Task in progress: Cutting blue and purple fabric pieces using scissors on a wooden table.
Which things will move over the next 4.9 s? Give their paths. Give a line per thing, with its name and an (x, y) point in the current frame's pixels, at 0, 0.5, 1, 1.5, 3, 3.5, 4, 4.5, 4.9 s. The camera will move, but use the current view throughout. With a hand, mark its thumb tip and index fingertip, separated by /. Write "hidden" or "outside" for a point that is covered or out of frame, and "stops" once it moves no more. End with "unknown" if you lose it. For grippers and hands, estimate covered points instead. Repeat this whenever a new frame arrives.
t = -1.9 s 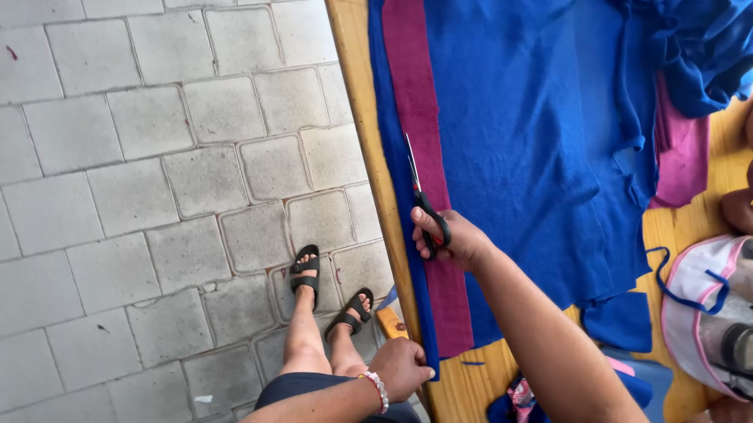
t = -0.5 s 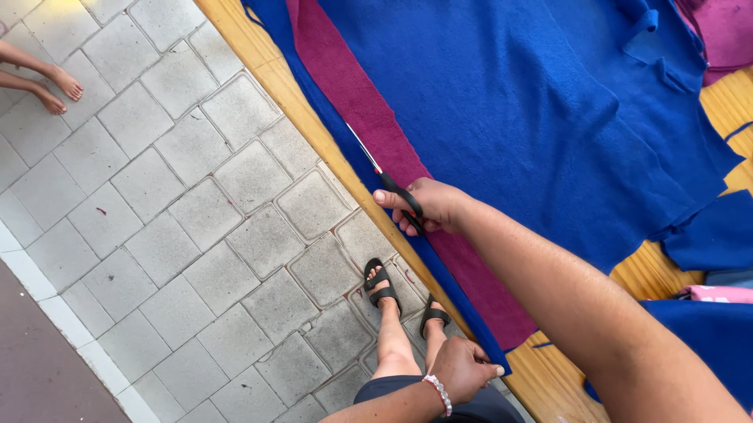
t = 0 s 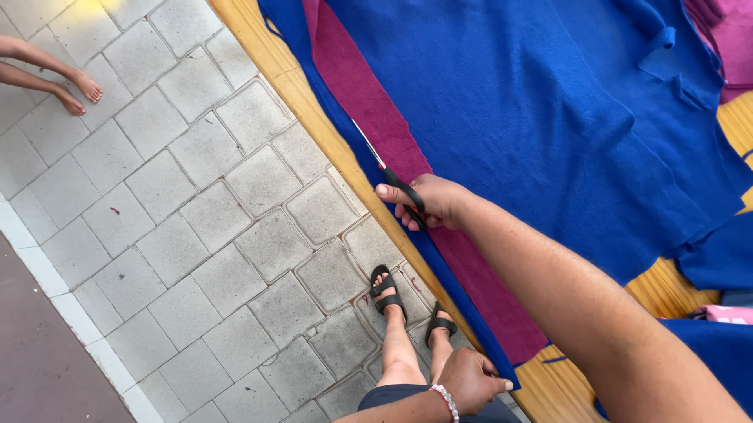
black-handled scissors: (388, 174) (378, 160) (503, 270) outside (570, 363) (568, 354) (564, 345) (558, 335) (555, 330)
narrow blue fabric strip: (468, 310) (466, 309) (451, 285) (427, 243) stops
left hand: (512, 383)/(503, 389) (512, 384)/(501, 385) (497, 382)/(480, 386) (535, 396)/(533, 346) (554, 422)/(554, 353) (556, 422)/(561, 358) (545, 418)/(541, 340) stops
right hand: (374, 189)/(400, 216) (363, 174)/(391, 202) (512, 296)/(519, 324) outside (568, 400)/(587, 409) (567, 391)/(585, 403) (562, 383)/(584, 395) (555, 372)/(577, 382) (555, 369)/(575, 381)

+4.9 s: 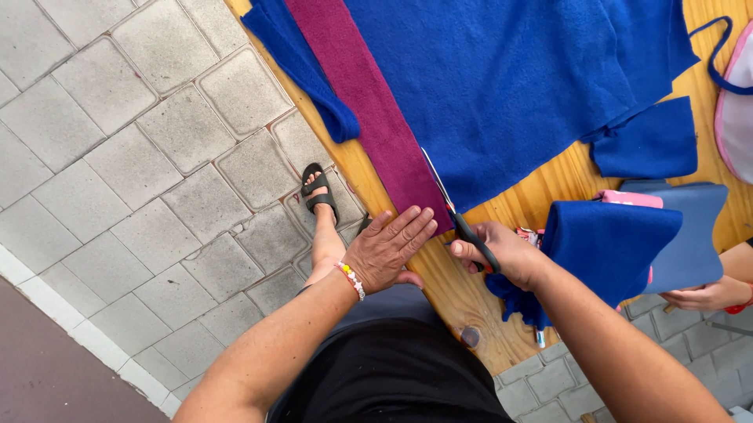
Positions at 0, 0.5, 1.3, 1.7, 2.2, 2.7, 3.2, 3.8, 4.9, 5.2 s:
black-handled scissors: (454, 213) (452, 212) (449, 202) (447, 205) (444, 198) (442, 192) (439, 183) (431, 168) (418, 143) (414, 136)
right hand: (446, 249)/(464, 261) (439, 248)/(463, 268) (440, 235)/(460, 247) (434, 237)/(455, 251) (428, 233)/(448, 244) (430, 223)/(452, 236) (423, 215)/(440, 229) (413, 201)/(437, 215) (405, 178)/(430, 196) (401, 167)/(424, 187)

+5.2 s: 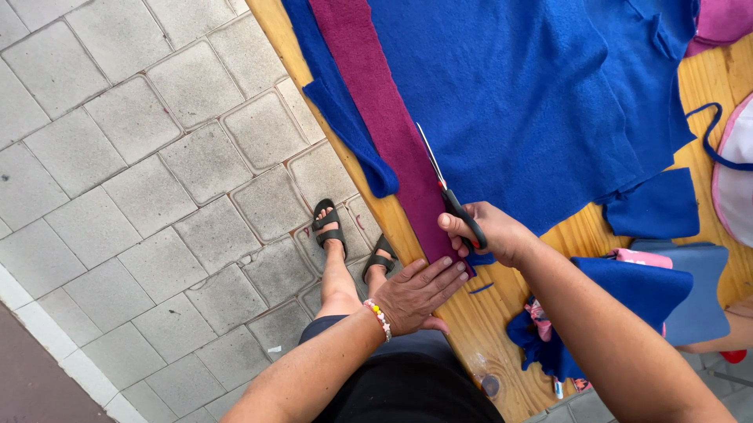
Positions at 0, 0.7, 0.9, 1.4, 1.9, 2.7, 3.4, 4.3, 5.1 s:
black-handled scissors: (447, 192) (441, 180) (442, 179) (437, 165) (440, 173) (428, 171) (416, 156) (405, 134) (395, 112)
left hand: (453, 336)/(467, 276) (453, 336)/(467, 276) (453, 336)/(467, 276) (452, 333)/(464, 275) (366, 243)/(374, 153) (342, 180)/(385, 111) (345, 174)/(388, 112) (290, 104)/(334, 31) (289, 108)/(329, 40)
right hand: (435, 220)/(454, 238) (430, 208)/(451, 227) (431, 207)/(453, 227) (427, 192)/(451, 215) (428, 197)/(446, 217) (410, 203)/(433, 216) (398, 188)/(424, 201) (389, 165)/(418, 181) (372, 140)/(403, 162)

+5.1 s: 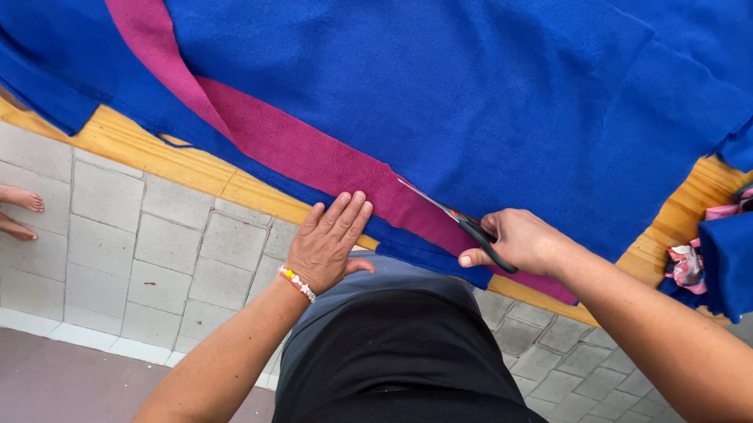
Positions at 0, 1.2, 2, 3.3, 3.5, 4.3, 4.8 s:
black-handled scissors: (458, 217) (438, 205) (419, 195) (399, 181) (391, 180) (380, 170) (367, 162)
right hand: (459, 264)/(492, 258) (443, 245)/(479, 242) (422, 239)/(455, 232) (403, 222)/(440, 220) (394, 222)/(430, 218) (384, 209)/(419, 206) (372, 204)/(408, 199)

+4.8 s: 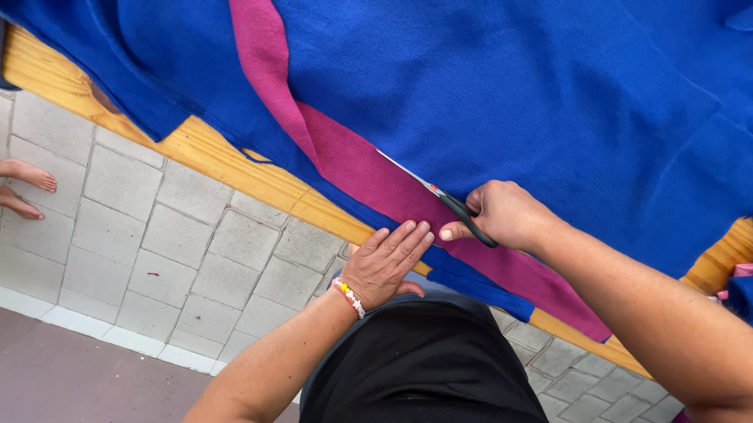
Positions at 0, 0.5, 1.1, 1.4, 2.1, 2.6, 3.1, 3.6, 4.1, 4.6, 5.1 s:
black-handled scissors: (441, 195) (430, 190) (414, 180) (408, 175) (509, 286) (474, 257) (446, 240) (443, 236) (436, 230) (420, 223) (404, 216)
left hand: (429, 296)/(433, 235) (428, 296)/(432, 237) (427, 294)/(431, 236) (426, 295)/(431, 236) (450, 304)/(437, 255) (439, 298)/(417, 247) (424, 295)/(403, 241) stops
right hand: (443, 235)/(479, 235) (435, 227)/(467, 229) (419, 218)/(455, 218) (408, 217)/(452, 214) (519, 327)/(536, 321) (470, 296)/(490, 293) (446, 279)/(468, 277) (447, 276)/(471, 274) (439, 268)/(467, 268) (424, 262)/(452, 262) (409, 258)/(438, 255)

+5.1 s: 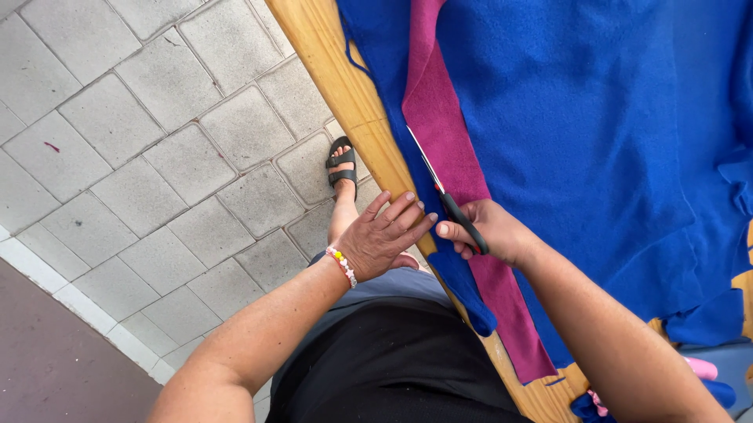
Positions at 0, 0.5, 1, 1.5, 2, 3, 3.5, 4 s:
black-handled scissors: (442, 194) (436, 182) (434, 173) (428, 164) (468, 227) (567, 406) (570, 379) (582, 375)
long purple fabric strip: (455, 168) (455, 168) (455, 168) (455, 168) (455, 168) (455, 168) (455, 168) (449, 189)
narrow blue fabric strip: (466, 296) (466, 296) (466, 296) (466, 296) (466, 296) (439, 243) (423, 212) (442, 237)
left hand: (424, 271)/(435, 218) (423, 269)/(435, 218) (423, 269)/(434, 218) (423, 268)/(435, 219) (427, 280)/(442, 243) unknown
right hand: (430, 233)/(453, 244) (424, 216)/(447, 228) (418, 204)/(441, 220) (411, 194)/(435, 212) (466, 265)/(487, 275) outside (568, 412)/(588, 408) (524, 355)/(545, 342)

